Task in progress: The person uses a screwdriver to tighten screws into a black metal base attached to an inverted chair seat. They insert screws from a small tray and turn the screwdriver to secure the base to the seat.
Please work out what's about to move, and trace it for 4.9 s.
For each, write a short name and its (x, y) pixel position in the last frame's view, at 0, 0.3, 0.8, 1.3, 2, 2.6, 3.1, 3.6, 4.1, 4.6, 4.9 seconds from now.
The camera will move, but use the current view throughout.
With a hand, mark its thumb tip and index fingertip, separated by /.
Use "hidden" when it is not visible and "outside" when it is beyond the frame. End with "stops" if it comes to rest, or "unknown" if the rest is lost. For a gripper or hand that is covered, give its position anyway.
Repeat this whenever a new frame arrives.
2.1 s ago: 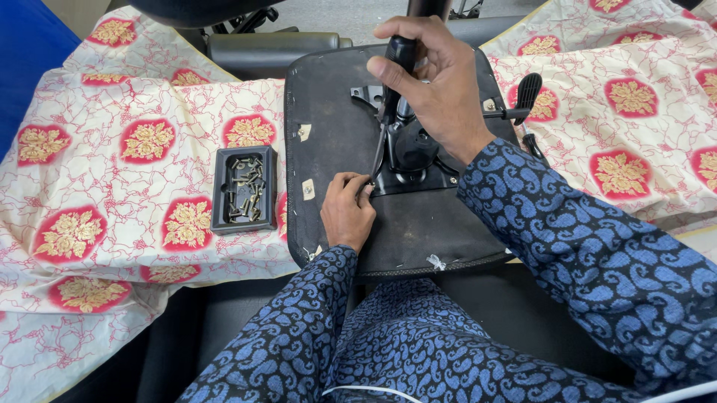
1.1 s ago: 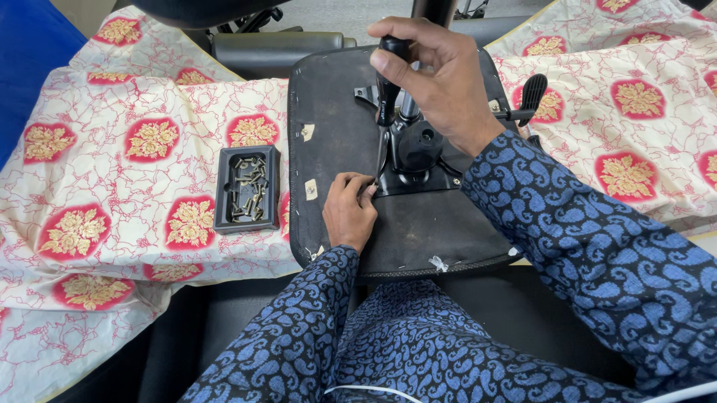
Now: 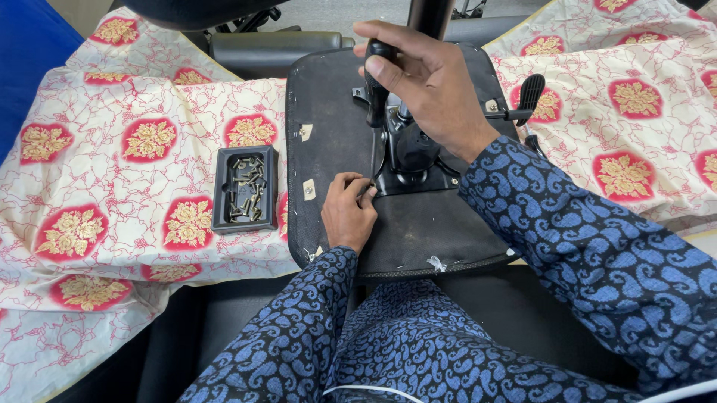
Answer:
right hand: (373, 68)/(360, 33) (377, 59)/(359, 26) (382, 54)/(365, 18) (394, 61)/(376, 31) (383, 69)/(373, 32) (377, 67)/(369, 37) (373, 67)/(366, 33) (375, 65)/(366, 28) (377, 74)/(370, 37) (375, 63)/(364, 25) (386, 60)/(368, 27)

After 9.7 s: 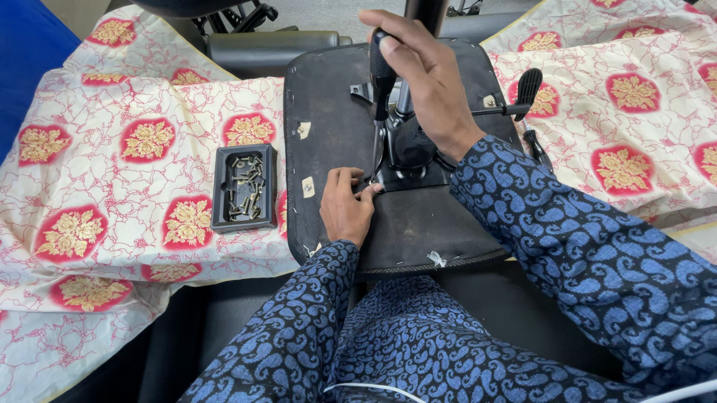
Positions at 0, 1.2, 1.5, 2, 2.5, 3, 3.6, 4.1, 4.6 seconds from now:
right hand: (384, 50)/(364, 18) (389, 57)/(382, 14) (371, 56)/(373, 26) (375, 56)/(375, 30) (377, 52)/(372, 35) (375, 60)/(372, 35) (368, 52)/(362, 32) (374, 46)/(367, 23) (373, 57)/(366, 32)

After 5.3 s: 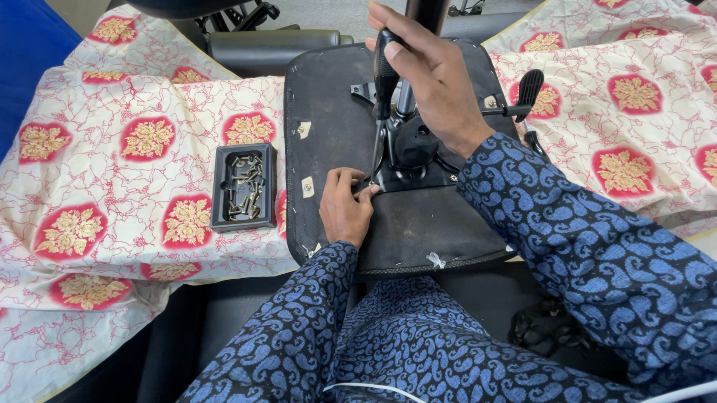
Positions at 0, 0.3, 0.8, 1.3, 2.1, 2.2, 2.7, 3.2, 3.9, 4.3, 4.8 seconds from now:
right hand: (390, 52)/(376, 8) (375, 55)/(371, 36) (379, 65)/(376, 35) (378, 64)/(374, 34) (388, 63)/(377, 31) (375, 61)/(369, 30) (379, 68)/(374, 40) (381, 69)/(375, 40) (371, 75)/(365, 38) (385, 65)/(374, 29) (395, 69)/(389, 26)

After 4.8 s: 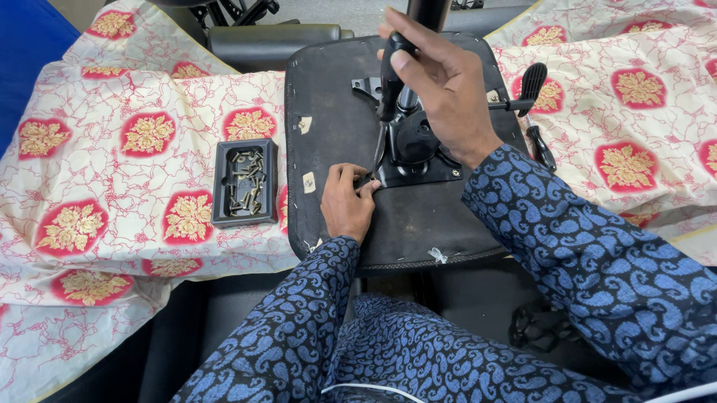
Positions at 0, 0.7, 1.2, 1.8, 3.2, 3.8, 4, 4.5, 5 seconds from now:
right hand: (398, 61)/(392, 17) (382, 65)/(378, 38) (389, 66)/(383, 35) (387, 68)/(384, 43) (404, 60)/(392, 13) (385, 64)/(376, 24) (381, 68)/(381, 40) (378, 67)/(373, 37) (384, 66)/(376, 26)

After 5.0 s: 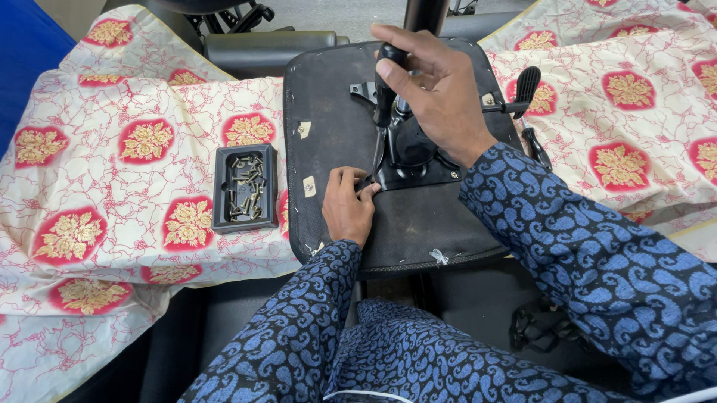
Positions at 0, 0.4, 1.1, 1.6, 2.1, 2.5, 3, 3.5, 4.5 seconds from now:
right hand: (382, 69)/(374, 30) (395, 56)/(381, 17) (390, 62)/(381, 18) (404, 58)/(382, 34) (392, 55)/(377, 33) (376, 63)/(374, 52) (372, 72)/(371, 42) (377, 68)/(371, 37) (387, 61)/(369, 23)

